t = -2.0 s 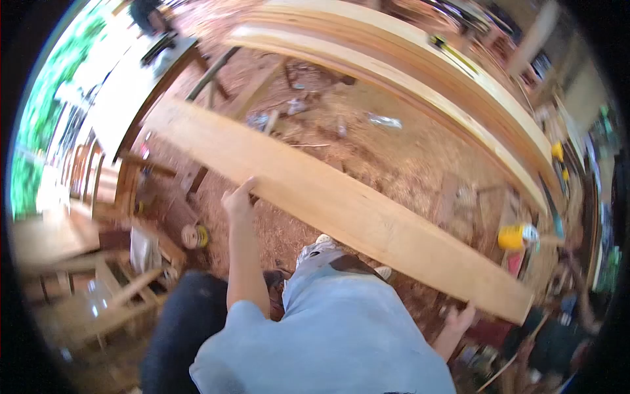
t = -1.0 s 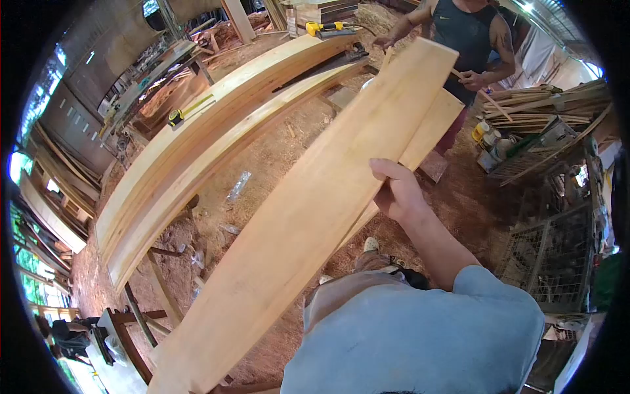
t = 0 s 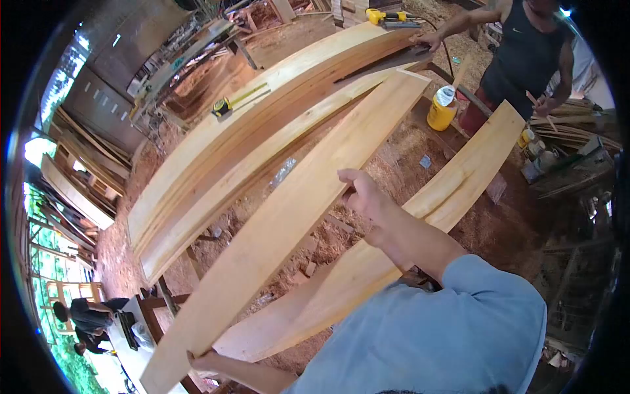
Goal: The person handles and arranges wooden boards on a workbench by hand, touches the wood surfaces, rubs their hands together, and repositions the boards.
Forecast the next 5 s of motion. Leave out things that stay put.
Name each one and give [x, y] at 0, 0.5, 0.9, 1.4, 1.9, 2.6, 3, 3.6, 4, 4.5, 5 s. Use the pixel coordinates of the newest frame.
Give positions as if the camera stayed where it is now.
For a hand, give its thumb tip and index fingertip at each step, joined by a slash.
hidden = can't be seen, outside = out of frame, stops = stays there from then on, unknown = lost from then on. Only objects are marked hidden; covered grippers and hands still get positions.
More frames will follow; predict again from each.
long light wooden board: [281, 215] [295, 203] [308, 194] [301, 197] [290, 199] [291, 195] [268, 177] stops
left hand: [180, 347]/[180, 343] [197, 281]/[204, 275] [205, 267]/[213, 256] [209, 253]/[213, 243] [213, 252]/[217, 242] [210, 247]/[218, 238] [232, 270]/[231, 277] [257, 294]/[261, 297] [267, 288]/[263, 291] [239, 324]/[238, 329] [208, 325]/[211, 331]
right hand: [339, 171]/[334, 168] [344, 150]/[344, 151] [354, 139]/[354, 139] [349, 136]/[342, 141] [365, 132]/[361, 132] [356, 150]/[357, 154] [380, 202]/[391, 203] [386, 230]/[384, 209] [386, 229]/[389, 208] [384, 214]/[388, 209] [382, 205]/[394, 205]

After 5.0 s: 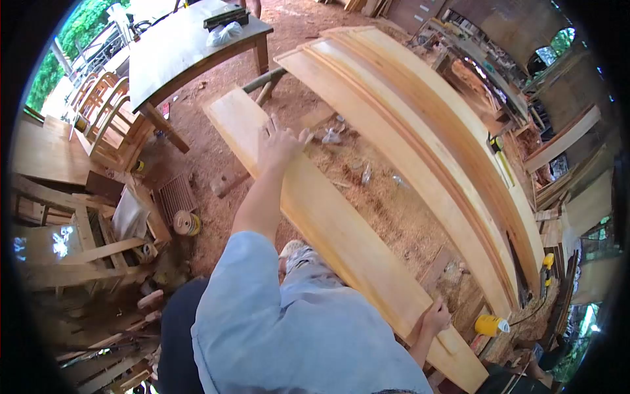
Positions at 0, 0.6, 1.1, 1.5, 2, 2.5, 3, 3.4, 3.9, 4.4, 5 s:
left hand: [305, 128]/[287, 128] [244, 101]/[240, 105] [246, 93]/[245, 87] [247, 89]/[236, 91] [278, 117]/[270, 115] [296, 131]/[286, 129] stops
right hand: [442, 297]/[438, 305] [441, 299]/[439, 306] [442, 303]/[439, 309] [441, 301]/[437, 309] [445, 300]/[436, 307] [429, 289]/[427, 292] [444, 289]/[440, 294] [442, 288]/[440, 291] [443, 288]/[438, 294] [441, 288]/[437, 294] [445, 290]/[443, 293]

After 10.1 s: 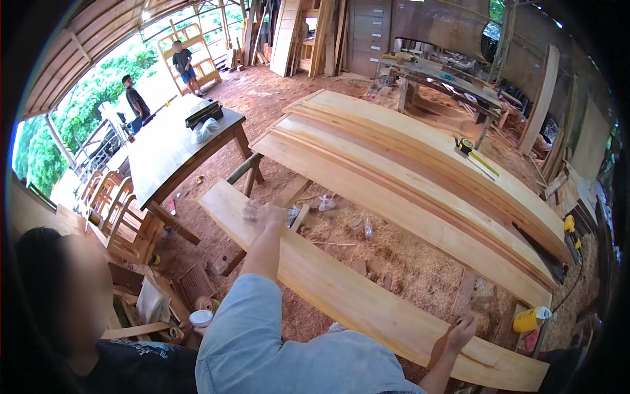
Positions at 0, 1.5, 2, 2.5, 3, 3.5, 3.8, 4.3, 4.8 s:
right hand: [471, 311]/[463, 319] [471, 311]/[465, 314] [466, 309]/[467, 306] [467, 309]/[459, 318] stops

